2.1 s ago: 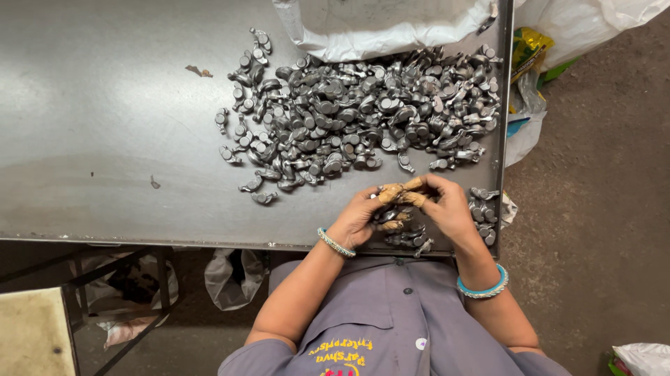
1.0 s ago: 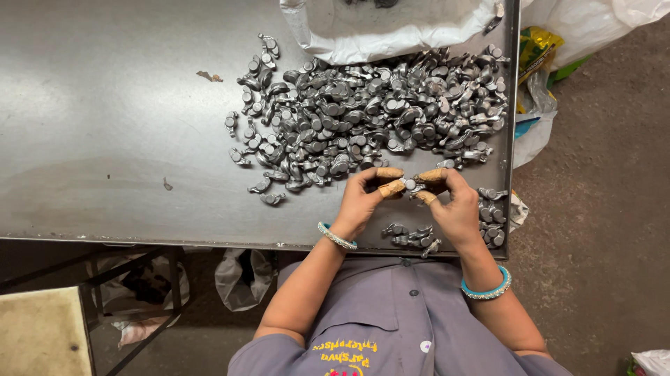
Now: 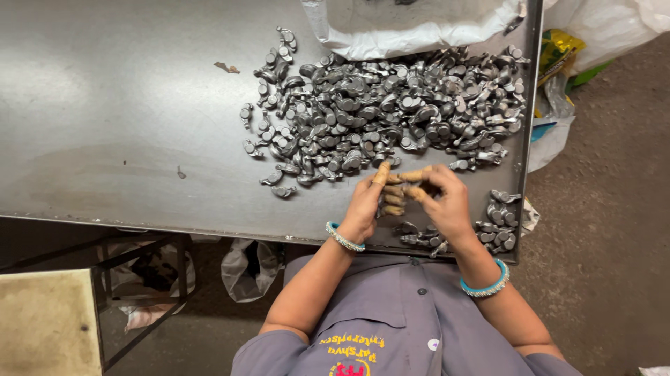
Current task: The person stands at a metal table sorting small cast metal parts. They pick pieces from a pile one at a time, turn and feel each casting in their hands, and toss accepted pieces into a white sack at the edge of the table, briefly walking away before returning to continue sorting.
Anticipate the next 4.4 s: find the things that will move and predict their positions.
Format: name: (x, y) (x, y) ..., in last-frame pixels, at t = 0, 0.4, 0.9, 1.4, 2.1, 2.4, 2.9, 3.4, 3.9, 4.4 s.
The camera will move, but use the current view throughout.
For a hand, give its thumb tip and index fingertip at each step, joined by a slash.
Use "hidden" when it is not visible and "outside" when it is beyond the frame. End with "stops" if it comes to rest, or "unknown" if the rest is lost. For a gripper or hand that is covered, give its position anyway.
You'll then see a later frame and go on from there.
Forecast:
handful of small metal castings: hidden hidden hidden (389, 192) (362, 188) (369, 188) (398, 203) (360, 181) (376, 189) (368, 195)
left hand: (386, 167)/(399, 180) (363, 187)/(353, 152) (402, 188)/(401, 164) (417, 197)/(413, 175) (386, 180)/(384, 174) (388, 184)/(381, 173) (403, 174)/(418, 182) (379, 177)/(380, 160) (397, 184)/(397, 171) (369, 169)/(380, 166)
right hand: (411, 191)/(409, 174) (379, 175)/(375, 150) (431, 184)/(434, 165) (448, 181)/(437, 170) (419, 192)/(420, 172) (447, 182)/(442, 173) (441, 182)/(428, 177) (414, 188)/(407, 170) (443, 187)/(434, 179) (402, 184)/(395, 164)

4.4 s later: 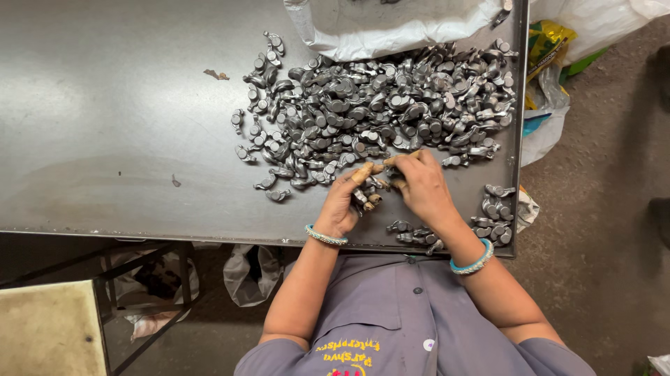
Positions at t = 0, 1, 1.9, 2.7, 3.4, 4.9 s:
handful of small metal castings: (364, 194) (378, 199) hidden hidden hidden hidden
left hand: (364, 169)/(375, 165) (383, 174)/(394, 174) (403, 152)/(403, 130) (379, 175)/(384, 176) (344, 182)/(325, 166) (366, 174)/(364, 166)
right hand: (398, 182)/(390, 162) (429, 188)/(426, 178) (438, 164)/(434, 148) (401, 177)/(396, 156) (390, 178)/(383, 163) (396, 174)/(385, 163)

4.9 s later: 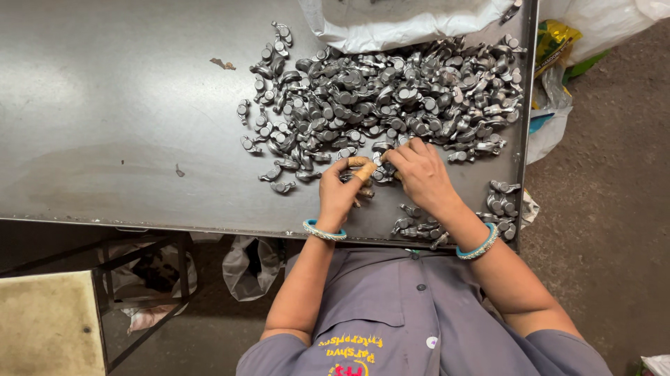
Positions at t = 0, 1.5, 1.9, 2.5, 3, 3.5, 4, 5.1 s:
handful of small metal castings: (350, 175) (376, 186) (369, 194) (369, 194) (388, 202) (358, 178) (368, 184) (357, 188)
left hand: (369, 169)/(367, 161) (399, 181)/(397, 178) (368, 162)/(383, 177) (371, 162)/(383, 178) (389, 172)/(409, 181) (375, 173)/(376, 152) (387, 183)/(381, 160) (350, 163)/(369, 165)
right hand: (400, 169)/(389, 158) (445, 185)/(442, 169) (410, 185)/(400, 166) (452, 181)/(442, 171) (445, 179)/(429, 170) (413, 185)/(410, 163) (421, 188)/(431, 168) (384, 163)/(373, 145)

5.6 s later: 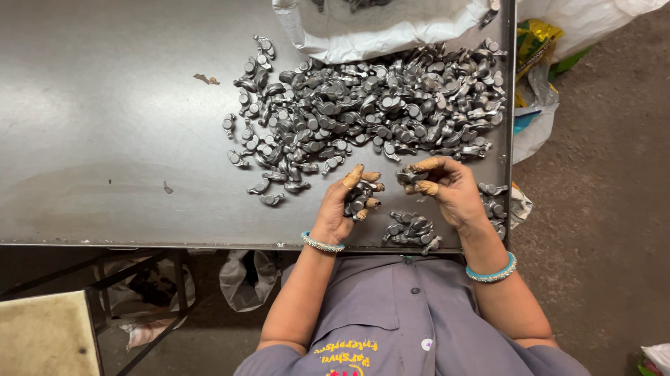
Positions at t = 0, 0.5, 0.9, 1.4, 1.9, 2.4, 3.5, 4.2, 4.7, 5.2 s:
handful of small metal castings: (358, 198) (368, 207) (385, 215) outside hidden hidden hidden hidden hidden hidden
small grey metal casting: hidden hidden hidden hidden hidden hidden hidden (420, 187) (413, 190) (368, 223)
left hand: (354, 170)/(375, 177) (371, 180)/(388, 185) (385, 194)/(394, 188) outside (373, 170)/(369, 151) (360, 176)/(357, 157) (368, 177)/(370, 175) (400, 191)/(402, 190) (400, 199)/(397, 195) (372, 226)/(364, 217)
right hand: (420, 184)/(419, 169) (428, 186)/(421, 178) (399, 198)/(402, 189) (385, 151)/(383, 122) (393, 179)/(390, 162) (385, 173)/(382, 153) (401, 191)/(389, 171) (434, 189)/(436, 173) (427, 191)/(424, 172) (387, 193)/(392, 170)

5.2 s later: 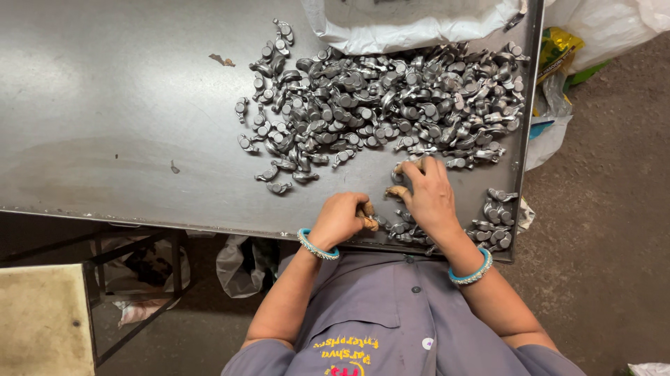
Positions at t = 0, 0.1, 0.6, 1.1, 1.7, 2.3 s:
small grey metal casting: (372, 219) (379, 224) (378, 231) stops
small grey metal casting: (399, 172) (400, 176) (417, 192) (408, 192) hidden hidden
left hand: (375, 223)/(367, 214) (377, 230)/(367, 218) (400, 188)/(401, 182) (389, 187)/(393, 190) (379, 172)/(389, 177) (386, 167)/(401, 172)
right hand: (393, 191)/(400, 169) (399, 191)/(403, 174) (433, 193)/(423, 180) (423, 184)/(414, 183) (416, 174)/(439, 153) (425, 186)/(415, 173)

